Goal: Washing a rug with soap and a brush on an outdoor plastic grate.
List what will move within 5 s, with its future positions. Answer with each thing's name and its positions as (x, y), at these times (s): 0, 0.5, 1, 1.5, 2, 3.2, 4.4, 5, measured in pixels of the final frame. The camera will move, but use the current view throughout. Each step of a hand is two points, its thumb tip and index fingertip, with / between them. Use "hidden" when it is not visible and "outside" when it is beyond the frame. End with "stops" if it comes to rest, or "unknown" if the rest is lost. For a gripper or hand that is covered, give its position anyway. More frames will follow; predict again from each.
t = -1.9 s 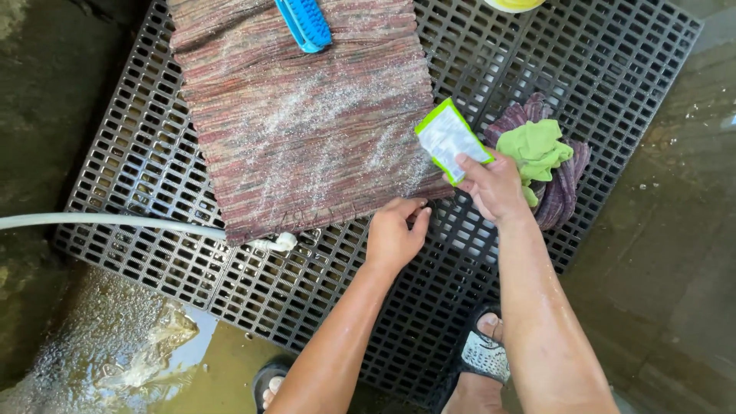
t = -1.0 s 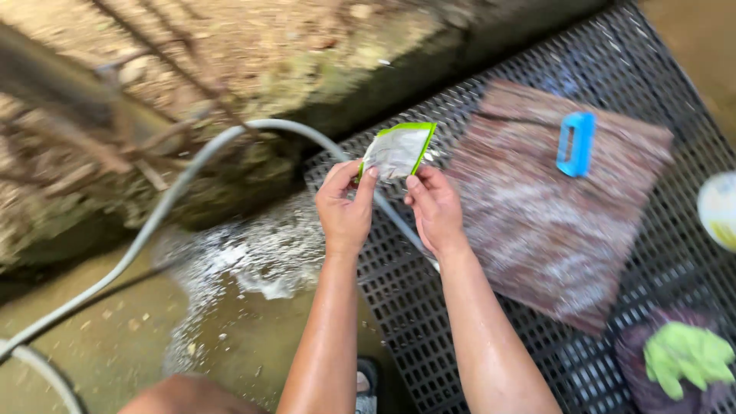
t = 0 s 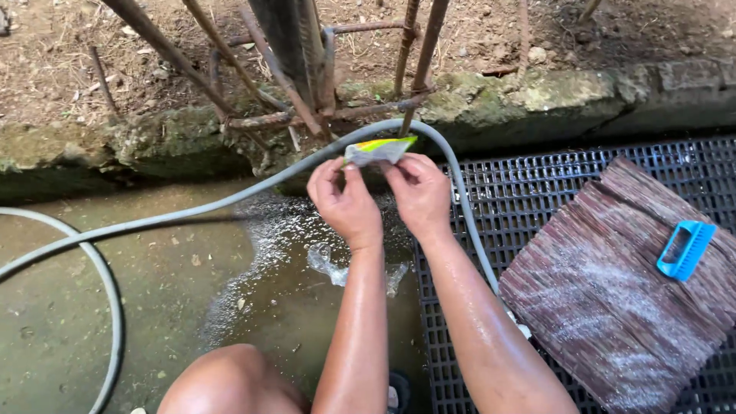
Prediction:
green and white detergent packet: (381, 149) (298, 133) (304, 113) hidden hidden hidden hidden hidden
blue scrub brush: (685, 250) (685, 250) (685, 250) (685, 250) (685, 250) (685, 250) (685, 250) (717, 245)
grey hose with white nozzle: (408, 124) (408, 124) (408, 124) (433, 123) (438, 140) (479, 167) (504, 202) (504, 202)
left hand: (352, 167)/(341, 159) (292, 140)/(291, 138) (460, 175)/(457, 165) (512, 305)/(519, 289) (497, 343)/(494, 326) (570, 311)/(562, 319) (569, 313)/(566, 317) (571, 328)/(579, 275)
right hand: (386, 167)/(391, 162) (313, 146)/(316, 139) (481, 263)/(497, 251) (509, 316)/(521, 301) (511, 321)/(506, 313) (569, 340)/(581, 327) (526, 322)/(523, 318) (650, 255)/(694, 244)

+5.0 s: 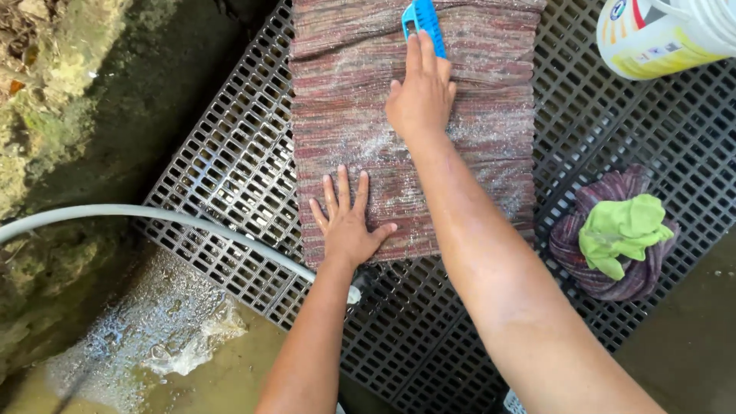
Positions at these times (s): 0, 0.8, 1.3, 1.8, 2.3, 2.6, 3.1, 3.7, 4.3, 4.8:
blue scrub brush: (423, 25) (378, 200) (476, 172) (451, 178) (402, 199) (503, 182) (497, 176) (379, 206) (385, 210) (420, 193)
left hand: (396, 232)/(362, 174) (355, 202)/(338, 171) (356, 197)/(337, 167) (355, 202)/(335, 171) (357, 207)/(341, 175) (359, 210)/(349, 179) (359, 211)/(346, 179) (352, 221)/(337, 189) (342, 224)/(330, 191) (341, 224)/(331, 193)
right hand: (394, 91)/(412, 41) (370, 216)/(389, 203) (438, 188)/(471, 166) (419, 196)/(452, 173) (392, 213)/(423, 185) (466, 194)/(501, 177) (460, 195)/(488, 178) (381, 225)/(408, 196) (392, 220)/(414, 187) (415, 210)/(440, 182)

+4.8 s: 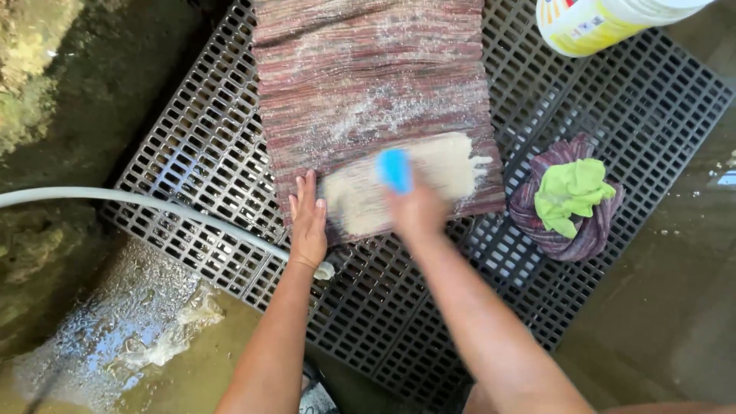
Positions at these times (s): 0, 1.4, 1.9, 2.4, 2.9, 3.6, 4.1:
blue scrub brush: (394, 171) (398, 195) (408, 181) (417, 156) (350, 185) (305, 210) (362, 224)
grey hose with white nozzle: (155, 204) (155, 204) (155, 204) (155, 204) (155, 204) (75, 199) (124, 188)
left hand: (322, 202)/(312, 175) (329, 204)/(323, 178) (331, 206)/(323, 177) (329, 207)/(316, 179) (327, 210)/(319, 194) (347, 250)/(333, 245) (365, 172)/(356, 170)
right hand: (391, 189)/(413, 163) (395, 209)/(416, 181) (396, 197)/(419, 171) (389, 175)/(412, 151) (342, 211)/(365, 169) (337, 199)/(335, 193) (369, 110)/(364, 124)

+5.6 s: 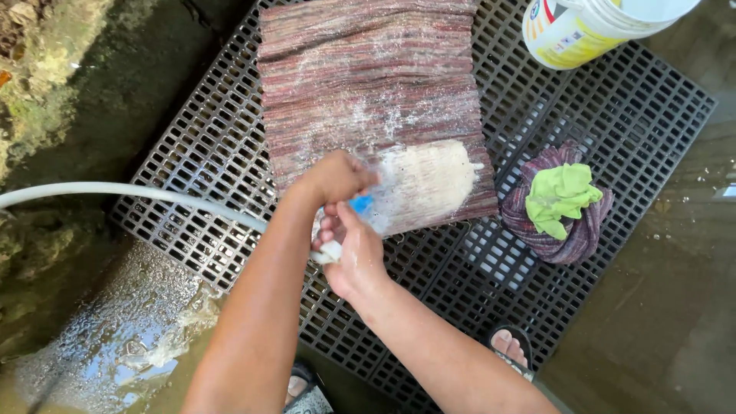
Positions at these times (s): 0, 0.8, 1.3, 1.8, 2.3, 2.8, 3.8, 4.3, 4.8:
grey hose with white nozzle: (155, 193) (147, 216) (157, 190) (260, 222) (260, 222) (260, 222) (260, 222) (260, 222) (66, 208)
white plastic bucket: (598, 26) (598, 26) (598, 26) (598, 26) (598, 26) (617, 19) (307, 43) (219, 106) (217, 102)
left hand: (372, 175)/(357, 189) (337, 246)/(338, 244) (378, 142)/(370, 153) (427, 165)/(420, 162) (601, 96)/(609, 63) (596, 82)/(598, 65) (325, 144)/(316, 126) (247, 182)/(229, 171) (284, 211)/(281, 196)
right hand: (342, 205)/(332, 209) (323, 294)/(326, 288) (373, 165)/(367, 160) (421, 178)/(422, 167) (623, 108)/(690, 77) (605, 79)/(630, 68) (324, 143)/(342, 130) (304, 219)/(308, 177) (314, 220)/(306, 210)

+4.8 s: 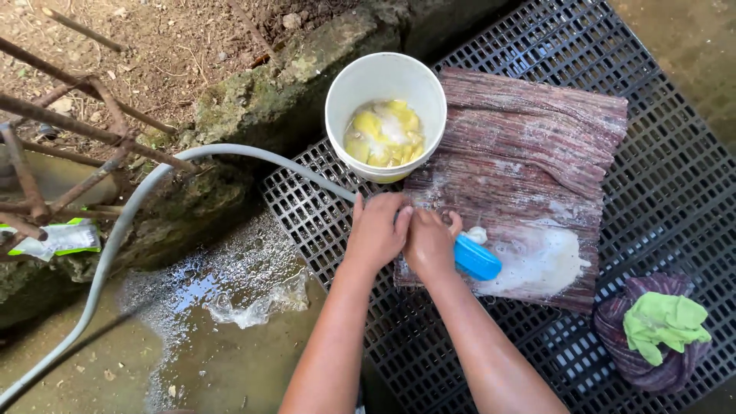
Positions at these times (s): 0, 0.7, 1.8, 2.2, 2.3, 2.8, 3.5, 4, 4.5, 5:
grey hose with white nozzle: (224, 148) (230, 143) (234, 167) (240, 167) (240, 170) (240, 166) (220, 163) (217, 164) stops
left hand: (405, 210)/(404, 199) (418, 227)/(409, 219) (384, 170)/(398, 179) (398, 171)/(409, 187) (397, 166)/(406, 180) (399, 156)/(404, 169) (384, 155)/(391, 167) stops
right hand: (409, 228)/(406, 218) (486, 211)/(504, 193) (427, 158)/(404, 153) (418, 149)/(394, 159) (415, 149)/(392, 160) (414, 144)/(392, 150) (399, 137)/(376, 142) (396, 137)/(373, 142) stops

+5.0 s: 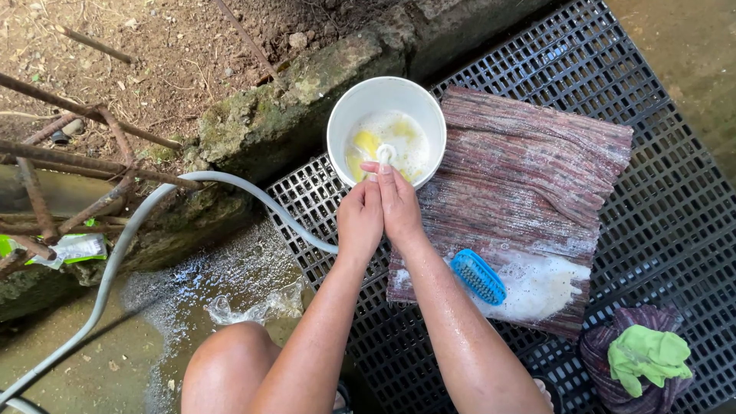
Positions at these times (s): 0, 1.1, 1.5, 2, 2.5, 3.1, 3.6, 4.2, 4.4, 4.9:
left hand: (374, 182)/(381, 191) (370, 184)/(379, 189) (371, 184)/(380, 190) (371, 183)/(378, 191) (369, 183)/(377, 184) (368, 186)/(374, 182) (367, 185)/(374, 183) (359, 189)/(364, 191) (358, 188)/(363, 190) (348, 183)/(354, 183)
right hand: (386, 167)/(363, 168) (385, 168)/(362, 169) (384, 169)/(361, 170) (383, 169)/(361, 170) (383, 170)/(359, 170) (382, 170)/(359, 170) (379, 169)/(355, 170) (373, 173)/(350, 175) (373, 172)/(347, 174) (358, 167)/(335, 172)

